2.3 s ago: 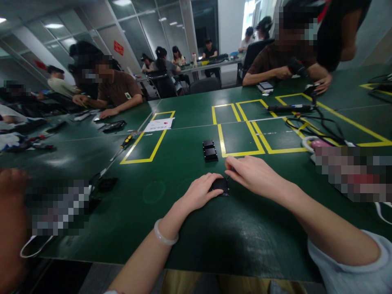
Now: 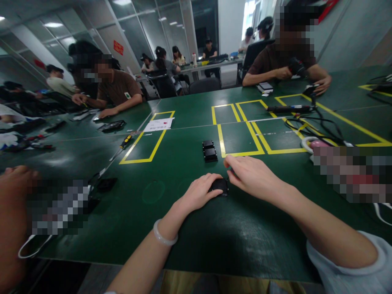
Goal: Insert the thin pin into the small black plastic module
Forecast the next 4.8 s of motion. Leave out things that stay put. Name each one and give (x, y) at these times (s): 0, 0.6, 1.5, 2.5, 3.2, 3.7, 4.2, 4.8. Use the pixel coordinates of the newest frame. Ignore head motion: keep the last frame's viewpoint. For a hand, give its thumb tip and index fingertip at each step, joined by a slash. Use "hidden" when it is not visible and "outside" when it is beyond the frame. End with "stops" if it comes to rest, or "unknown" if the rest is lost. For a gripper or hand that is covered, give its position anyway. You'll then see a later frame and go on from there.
thin pin-like screwdriver with red handle: (229, 171) (229, 171) (228, 170) (230, 173) (228, 176) stops
right hand: (229, 172)/(227, 169) (228, 172)/(229, 171) (228, 171)/(227, 169) (227, 173)/(232, 174) (225, 174)/(230, 174) (227, 180)/(229, 181) stops

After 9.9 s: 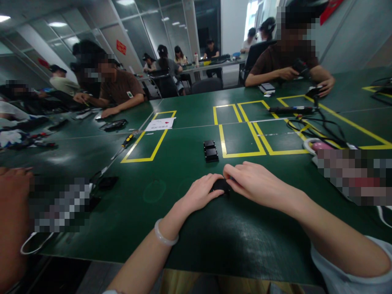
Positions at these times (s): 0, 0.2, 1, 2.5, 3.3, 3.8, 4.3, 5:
thin pin-like screwdriver with red handle: (228, 180) (228, 179) (229, 178) (231, 170) (217, 166) (226, 168) stops
right hand: (228, 180)/(230, 181) (229, 182)/(229, 181) (226, 177)/(231, 180) (227, 167)/(233, 167) (213, 167)/(219, 166) (225, 168)/(227, 167) (224, 169)/(226, 169) (227, 168)/(226, 168)

